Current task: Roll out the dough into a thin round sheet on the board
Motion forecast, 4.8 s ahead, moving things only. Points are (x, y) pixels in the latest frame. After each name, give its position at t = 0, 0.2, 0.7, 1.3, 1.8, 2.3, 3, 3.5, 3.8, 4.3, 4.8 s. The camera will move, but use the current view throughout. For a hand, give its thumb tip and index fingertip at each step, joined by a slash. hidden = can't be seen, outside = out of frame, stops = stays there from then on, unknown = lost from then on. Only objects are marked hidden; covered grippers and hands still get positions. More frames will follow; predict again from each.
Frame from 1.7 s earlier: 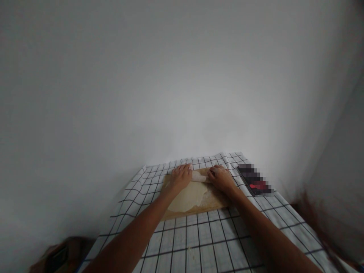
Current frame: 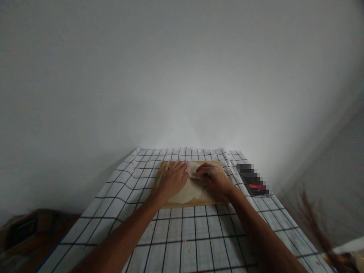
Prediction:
wooden rolling pin: (193, 174) (192, 174) (192, 174) (193, 176) (197, 173) (196, 170) (190, 168) (194, 170) (195, 173) (194, 169) (192, 166)
left hand: (187, 171)/(190, 164) (187, 171)/(190, 164) (187, 171)/(189, 165) (187, 170)/(190, 166) (190, 181)/(192, 174) (188, 174)/(190, 169) (184, 171)/(184, 167) (188, 174)/(186, 168) (189, 175)/(189, 167) (188, 174)/(188, 166) (185, 174)/(186, 165)
right hand: (202, 176)/(197, 178) (201, 175)/(195, 177) (205, 175)/(197, 177) (202, 175)/(198, 173) (210, 173)/(209, 172) (209, 165)/(206, 160) (198, 158)/(195, 158) (206, 166)/(203, 165) (207, 173)/(203, 168) (204, 161)/(204, 162) (200, 155)/(201, 158)

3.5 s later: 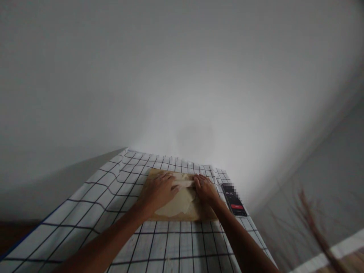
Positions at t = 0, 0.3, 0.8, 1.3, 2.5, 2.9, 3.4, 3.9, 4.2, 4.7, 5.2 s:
wooden rolling pin: (184, 184) (185, 187) (184, 183) (182, 179) (187, 192) (185, 199) (188, 192) (200, 181) (204, 174) (203, 175) (201, 176)
left hand: (178, 187)/(177, 181) (180, 188)/(180, 179) (178, 187)/(180, 178) (176, 186)/(178, 177) (177, 184)/(178, 187) (178, 184)/(179, 185) (177, 183)/(180, 180) (188, 200)/(190, 198) (177, 187)/(181, 187) (184, 175)/(187, 174) (187, 176)/(185, 176)
right hand: (196, 181)/(192, 179) (197, 189)/(193, 183) (195, 176)/(193, 177) (192, 170)/(192, 172) (200, 197)/(198, 194) (197, 207)/(196, 205) (198, 201)/(197, 196) (206, 189)/(206, 189) (203, 179)/(203, 182) (202, 184)/(203, 184) (199, 187)/(198, 185)

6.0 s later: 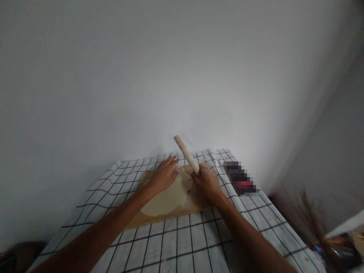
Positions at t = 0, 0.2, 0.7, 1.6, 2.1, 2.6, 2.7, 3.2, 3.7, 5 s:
wooden rolling pin: (192, 162) (198, 157) (197, 159) (199, 159) (199, 160) (198, 159) (199, 160) (197, 159) (197, 161) (195, 162)
left hand: (180, 171)/(181, 163) (185, 185)/(183, 171) (188, 186)/(184, 172) (177, 177)/(172, 167) (177, 177)/(175, 169) (176, 177)/(177, 168) (176, 176)/(177, 167) (176, 177)/(177, 168) (177, 177)/(177, 166) (152, 160)/(156, 156)
right hand: (194, 174)/(196, 174) (198, 170)/(199, 171) (199, 171)/(200, 172) (200, 170)/(201, 172) (200, 170)/(201, 172) (200, 171)/(201, 173) (200, 171)/(201, 173) (200, 171)/(200, 172) (199, 172)/(200, 173) (196, 169)/(198, 172)

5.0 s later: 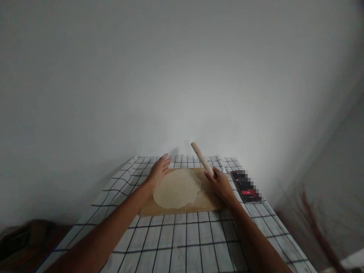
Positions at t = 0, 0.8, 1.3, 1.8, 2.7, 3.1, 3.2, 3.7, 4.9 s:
wooden rolling pin: (206, 166) (195, 187) (199, 185) (196, 189) (197, 184) (197, 186) (197, 182) (196, 179) (192, 175)
left hand: (169, 158)/(171, 156) (190, 173)/(191, 168) (190, 171)/(190, 167) (189, 176)/(190, 171) (186, 175)/(189, 170) (186, 175)/(188, 171) (186, 175)/(189, 171) (184, 174)/(187, 169) (181, 174)/(182, 169)
right hand: (207, 172)/(208, 176) (205, 186)/(206, 185) (209, 179)/(206, 178) (207, 190)/(206, 183) (209, 179)/(206, 175) (208, 181)/(206, 177) (209, 174)/(207, 172) (208, 171)/(205, 169) (203, 163)/(203, 165)

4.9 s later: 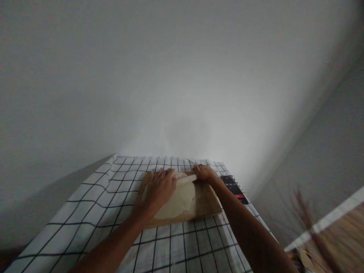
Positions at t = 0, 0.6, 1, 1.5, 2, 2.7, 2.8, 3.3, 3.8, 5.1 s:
wooden rolling pin: (185, 180) (190, 186) (189, 186) (190, 191) (190, 190) (190, 193) (190, 195) (188, 200) (188, 199) (203, 177)
left hand: (175, 178)/(175, 173) (178, 180)/(178, 174) (177, 179)/(177, 173) (174, 180)/(178, 172) (175, 180)/(177, 174) (176, 182)/(179, 175) (176, 182)/(180, 175) (175, 181)/(180, 174) (176, 182)/(180, 175) (157, 176)/(158, 176)
right hand: (195, 167)/(194, 169) (204, 185)/(199, 182) (203, 184)/(199, 182) (204, 201)/(206, 196) (208, 187)/(203, 184) (205, 189)/(201, 187) (203, 197)/(200, 192) (201, 205)/(197, 199) (203, 210)/(200, 197) (211, 188)/(209, 183)

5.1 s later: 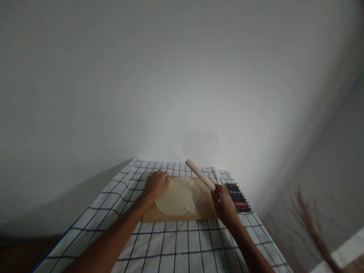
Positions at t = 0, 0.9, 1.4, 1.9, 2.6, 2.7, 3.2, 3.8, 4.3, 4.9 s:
wooden rolling pin: (207, 181) (202, 169) (203, 168) (203, 169) (214, 167) (215, 167) (218, 166) (216, 168) stops
flat round dough sheet: (177, 196) (177, 196) (178, 196) (181, 195) (192, 178) (184, 171) (192, 193) (185, 194) (184, 194) (182, 195)
left hand: (167, 179)/(168, 179) (171, 182)/(171, 179) (171, 180)/(172, 181) (181, 178)/(175, 185) (192, 155)/(185, 158) (188, 150)/(183, 152) (205, 206)/(204, 202) (195, 204)/(196, 191) (192, 200)/(193, 187) (179, 191)/(175, 181)
right hand: (214, 192)/(213, 188) (202, 180)/(202, 184) (202, 181)/(201, 183) (202, 181)/(202, 183) (211, 176)/(209, 178) (212, 176)/(210, 177) (214, 174)/(212, 176) (212, 176)/(211, 179) stops

